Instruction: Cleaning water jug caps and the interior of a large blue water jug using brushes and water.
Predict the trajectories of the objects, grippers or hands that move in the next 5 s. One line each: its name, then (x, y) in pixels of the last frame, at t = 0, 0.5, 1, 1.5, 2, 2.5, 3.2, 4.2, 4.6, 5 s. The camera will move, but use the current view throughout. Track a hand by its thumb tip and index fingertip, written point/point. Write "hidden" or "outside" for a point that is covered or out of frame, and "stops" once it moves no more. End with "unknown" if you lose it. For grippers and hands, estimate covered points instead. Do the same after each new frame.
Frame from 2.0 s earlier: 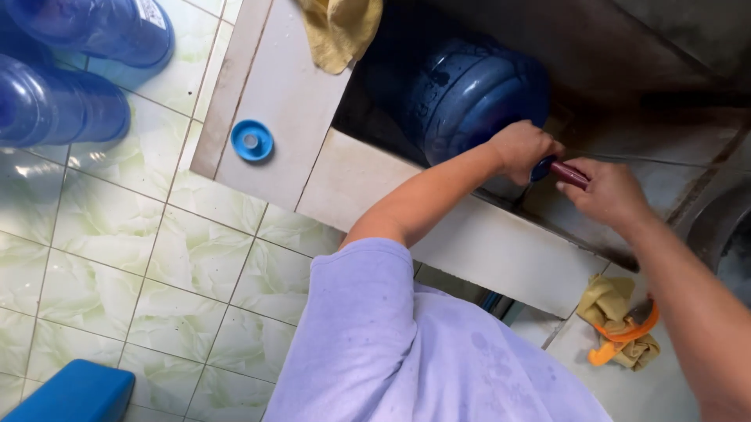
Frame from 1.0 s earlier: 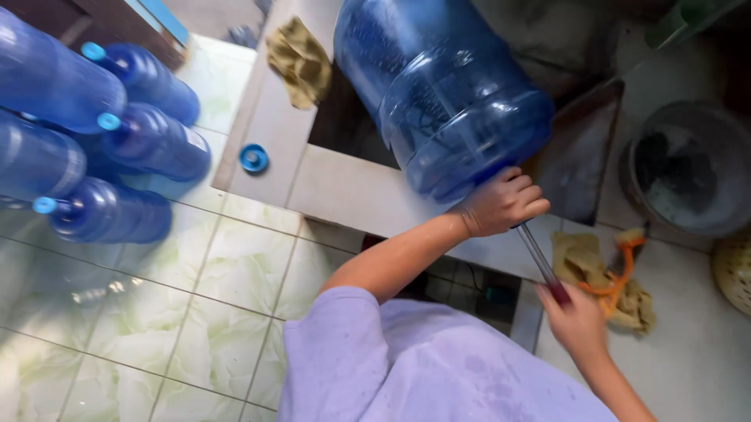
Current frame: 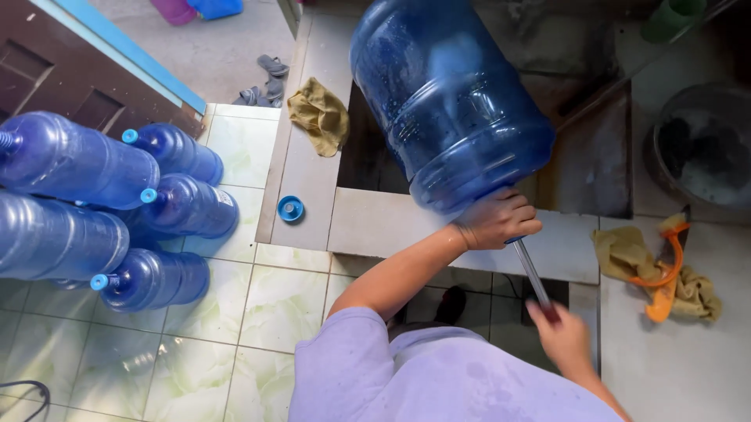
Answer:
large blue water jug: (449, 103) (473, 99) (473, 91) (478, 100) (482, 98) (487, 93) (452, 89) (472, 92) (482, 91) (463, 83)
long metal bottle brush with red handle: (526, 260) (529, 252) (529, 250) (532, 278) (535, 262) (520, 254) (526, 261) (516, 250) (540, 245) (520, 243)
left hand: (517, 227)/(529, 226) (532, 231)/(550, 222) (528, 227)/(539, 225) (540, 231)/(548, 230) (530, 232)/(542, 231) (532, 234)/(539, 234) (506, 219)/(523, 215) (526, 228)/(543, 223) (534, 226)/(546, 223) (522, 219)/(536, 216)
right hand: (530, 307)/(538, 314) (524, 280)/(536, 289) (526, 281)/(536, 288) (534, 320)/(542, 326) (534, 294)/(544, 305) (512, 271)/(519, 282) (537, 315)/(545, 322) (515, 265)/(523, 274) (539, 284)/(548, 289) (522, 287)/(525, 297)

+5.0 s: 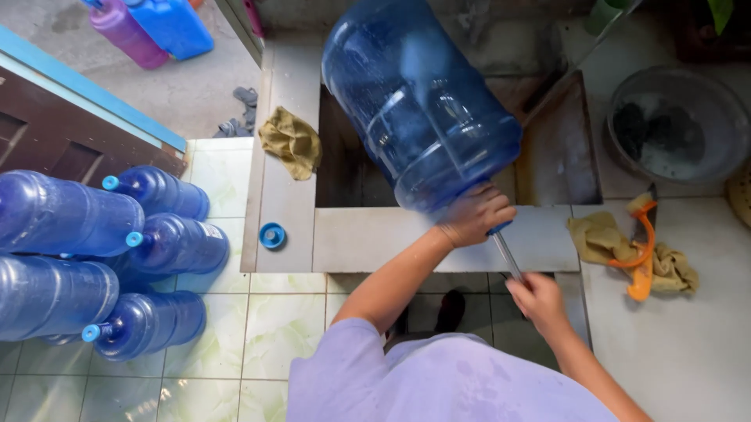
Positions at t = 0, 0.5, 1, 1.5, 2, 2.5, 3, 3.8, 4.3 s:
large blue water jug: (422, 103) (407, 116) (394, 120) (407, 118) (410, 125) (405, 125) (406, 149) (430, 138) (462, 175)
long metal bottle brush with red handle: (502, 246) (538, 233) (507, 246) (514, 248) (509, 246) (537, 239) (579, 235) (513, 292) (508, 332)
left hand: (497, 224)/(509, 219) (498, 215)/(513, 204) (491, 220)/(499, 213) (490, 222)/(504, 217) (495, 230)/(509, 221) (498, 227)/(512, 221) (504, 222)/(514, 211) (490, 251)/(508, 245) (498, 283)/(518, 284)
right hand: (510, 290)/(514, 299) (572, 279)/(584, 294) (527, 302)/(540, 318) (527, 292)/(548, 305) (498, 268)/(512, 282) (557, 282)/(568, 286) (695, 287)/(710, 302) (519, 387)/(538, 420) (504, 410)/outside

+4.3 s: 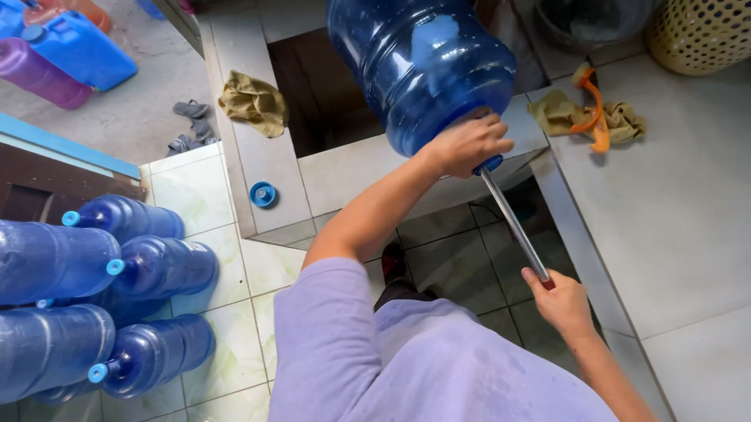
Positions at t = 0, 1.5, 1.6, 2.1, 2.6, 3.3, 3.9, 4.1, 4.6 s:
large blue water jug: (422, 61) (419, 48) (423, 47) (427, 55) (427, 52) (414, 49) (426, 50) (422, 46) (418, 55)
long metal bottle brush with red handle: (502, 207) (476, 215) (470, 212) (471, 218) (493, 211) (491, 220) (538, 207) (510, 202) (496, 211)
left hand: (481, 155)/(499, 145) (460, 180)/(481, 171) (457, 180)/(476, 171) (468, 187)/(481, 179) (461, 181)/(485, 172) (468, 173)/(488, 150) (465, 175)/(487, 165) (471, 173)/(490, 160) (473, 177)/(492, 161)
right hand: (518, 272)/(531, 293) (475, 260)/(480, 279) (466, 262)/(469, 287) (468, 248)/(473, 271) (515, 268)/(520, 291) (497, 285)/(503, 303) (620, 272)/(622, 296) (539, 272)/(553, 299) (517, 269)/(527, 291)

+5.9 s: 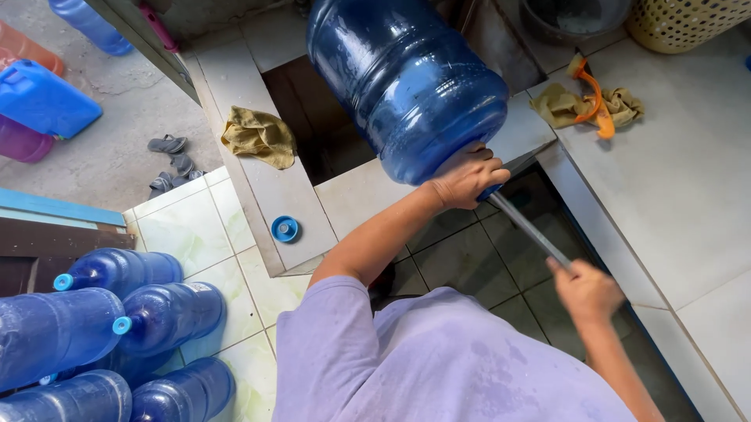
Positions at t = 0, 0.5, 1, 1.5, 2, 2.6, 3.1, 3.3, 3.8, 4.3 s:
large blue water jug: (407, 82) (406, 88) (413, 83) (415, 82) (412, 75) (389, 83) (420, 71) (437, 80) (445, 77) (516, 88)
long metal bottle brush with red handle: (515, 216) (505, 221) (498, 221) (512, 218) (527, 206) (502, 219) (514, 215) (564, 216) (510, 237) (590, 206)
left hand: (474, 196)/(498, 182) (490, 197)/(508, 182) (480, 195)/(497, 184) (492, 191)/(510, 178) (495, 167)/(508, 152) (488, 161)/(499, 142) (499, 165)/(508, 152) (507, 188)/(522, 179) (502, 191)/(516, 176) (570, 197)/(596, 163)
right hand: (549, 266)/(569, 290) (522, 268)/(537, 293) (518, 270)/(533, 291) (544, 281)/(560, 302) (583, 285)/(601, 308) (549, 301)/(558, 317) (559, 302)/(572, 330) (664, 272)/(669, 295) (534, 339)/(539, 347) (580, 273)/(620, 224)

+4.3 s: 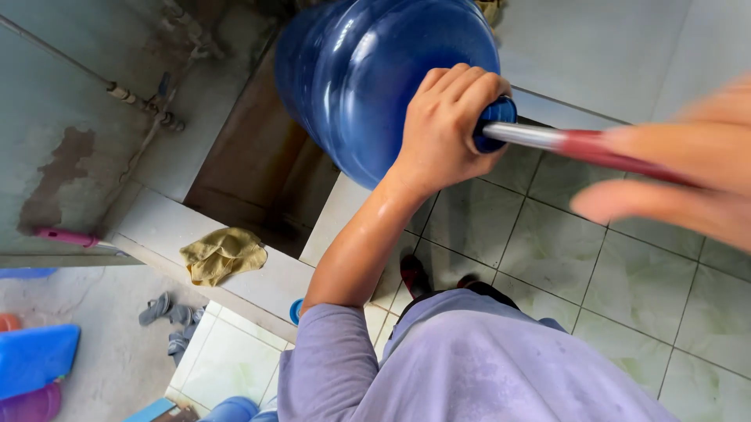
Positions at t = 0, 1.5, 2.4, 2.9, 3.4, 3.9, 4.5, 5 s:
large blue water jug: (390, 82) (315, 199) (373, 190) (382, 202) (387, 191) (394, 208) (411, 208) (409, 185)
long metal bottle brush with red handle: (522, 136) (386, 294) (379, 307) (427, 325) (400, 309) (422, 328) (471, 334) (433, 308)
left hand: (502, 131)/(499, 96) (400, 254)/(383, 216) (398, 250)/(387, 235) (421, 279)/(406, 248) (413, 254)/(402, 235) (430, 271)/(419, 246) (444, 279)/(428, 256) (447, 237)/(440, 210)
right hand: (557, 194)/(556, 136) (320, 254)/(353, 293) (316, 284)/(361, 308) (364, 297)/(393, 325) (336, 288)/(381, 315) (355, 289)/(401, 315) (410, 303)/(427, 326) (389, 283)/(401, 294)

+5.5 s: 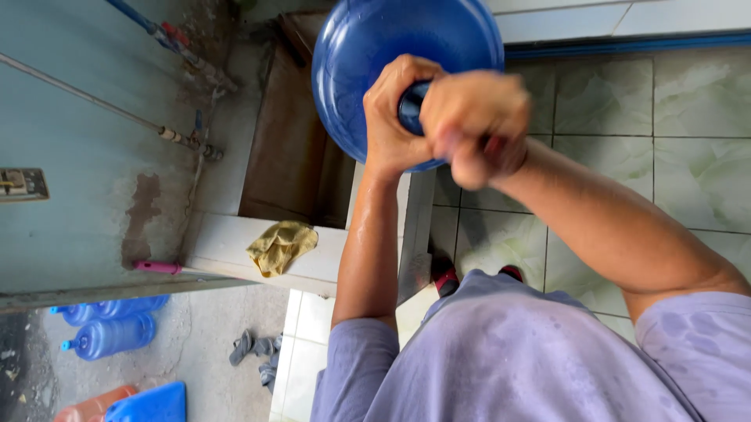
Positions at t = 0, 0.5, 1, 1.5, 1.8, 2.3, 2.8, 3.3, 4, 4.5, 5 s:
large blue water jug: (407, 64) (423, 63) (428, 46) (436, 49) (471, 63) (448, 58) (402, 82) (400, 66) (388, 75) (399, 84) (401, 75)
long metal bottle brush with red handle: (490, 145) (449, 126) (507, 109) (464, 93) (487, 88) (608, 65) (454, 106) (473, 137) (461, 107) (488, 129) (446, 100)
left hand: (460, 117)/(441, 85) (462, 122)/(448, 100) (490, 116)/(485, 83) (477, 87)/(452, 49) (499, 107)/(479, 66) (514, 135)/(494, 75) (445, 140)/(425, 124) (446, 135)/(425, 98) (430, 142)/(415, 110) (445, 142)/(432, 105) (419, 114)/(417, 118)
right hand: (444, 123)/(453, 140) (415, 112)/(438, 134) (465, 93)/(475, 118) (526, 148)/(512, 149) (480, 80)/(479, 97) (515, 96)/(535, 92) (393, 112)/(454, 137) (426, 124)/(453, 139) (409, 95)/(417, 129) (428, 113)/(437, 135) (390, 94)/(428, 125)

